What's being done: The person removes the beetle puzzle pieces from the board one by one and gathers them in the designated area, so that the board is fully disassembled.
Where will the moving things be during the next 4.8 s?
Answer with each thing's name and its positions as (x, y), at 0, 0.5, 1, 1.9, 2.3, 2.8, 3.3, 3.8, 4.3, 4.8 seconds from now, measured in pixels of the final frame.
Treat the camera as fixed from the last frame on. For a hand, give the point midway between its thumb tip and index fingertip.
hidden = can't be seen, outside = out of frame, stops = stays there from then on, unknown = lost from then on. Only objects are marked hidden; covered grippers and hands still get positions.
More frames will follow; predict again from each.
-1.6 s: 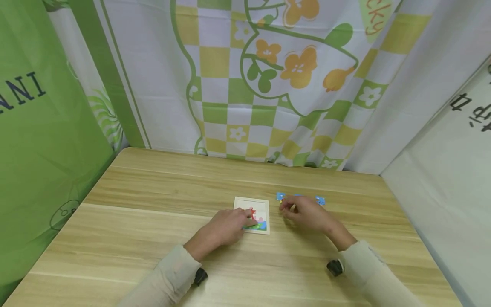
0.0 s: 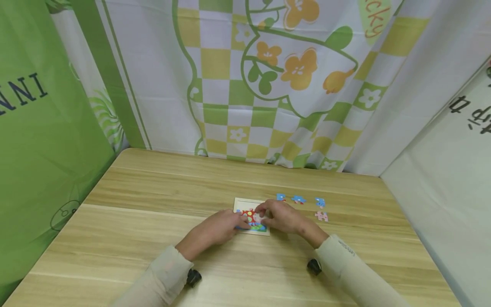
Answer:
red and yellow spotted puzzle piece: (250, 217) (250, 215) (251, 214) (266, 212) (287, 209) (300, 212) stops
right hand: (261, 216) (262, 216) (260, 212) (275, 207) (296, 206) (308, 207) (308, 206) (307, 207) stops

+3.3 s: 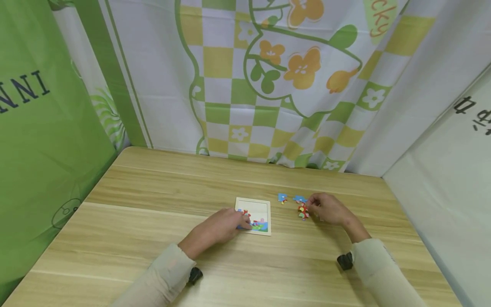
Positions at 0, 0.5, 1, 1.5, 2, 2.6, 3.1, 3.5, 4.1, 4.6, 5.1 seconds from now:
right hand: (310, 207) (309, 207) (308, 208) (305, 207) (280, 213) (259, 216) (256, 217) (257, 217) (253, 214) (254, 213) (259, 210)

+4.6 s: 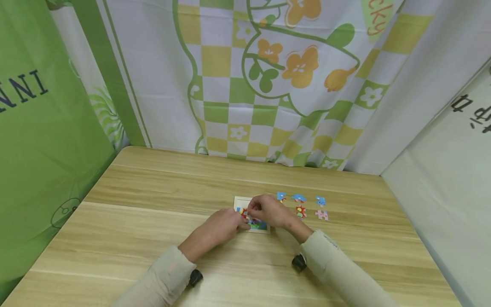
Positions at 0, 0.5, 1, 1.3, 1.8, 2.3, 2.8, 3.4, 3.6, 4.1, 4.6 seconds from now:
blue and red edge puzzle piece: (243, 211) (247, 210) (262, 212) (272, 214) (281, 216) (281, 213) (282, 210) stops
right hand: (252, 212) (258, 208) (271, 210) (281, 212) (291, 214) (290, 212) (291, 208) (290, 207) (290, 207) (283, 212) (271, 222)

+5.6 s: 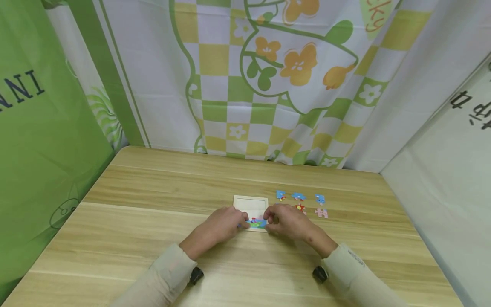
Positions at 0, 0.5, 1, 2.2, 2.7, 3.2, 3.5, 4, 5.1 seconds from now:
blue-green corner puzzle piece with pink tab: (262, 223) (262, 223) (262, 224) (312, 226) (322, 229) (324, 228) (324, 228) (325, 228) hidden
right hand: (268, 223) (269, 223) (269, 219) (319, 221) (329, 224) (329, 223) (329, 223) (329, 223) (308, 218)

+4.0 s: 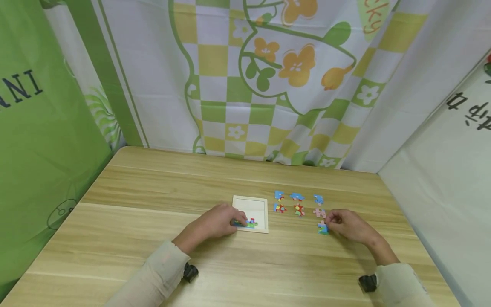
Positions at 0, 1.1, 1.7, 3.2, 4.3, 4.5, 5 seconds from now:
right hand: (327, 223) (307, 217) (278, 220) (260, 224) stops

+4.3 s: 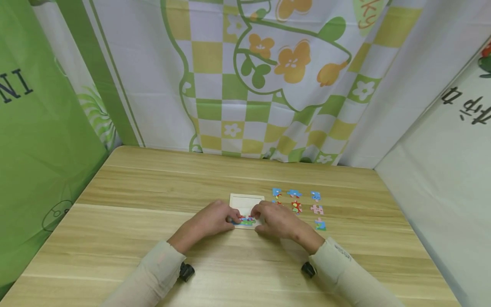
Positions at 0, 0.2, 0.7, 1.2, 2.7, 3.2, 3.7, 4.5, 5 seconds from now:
green and blue puzzle piece with purple tab: (248, 222) (248, 222) (247, 222) (246, 223) (283, 221) (294, 224) stops
right hand: (258, 222) (258, 222) (257, 221) (255, 217) (291, 215) (302, 217) (305, 218) (305, 219) (299, 218)

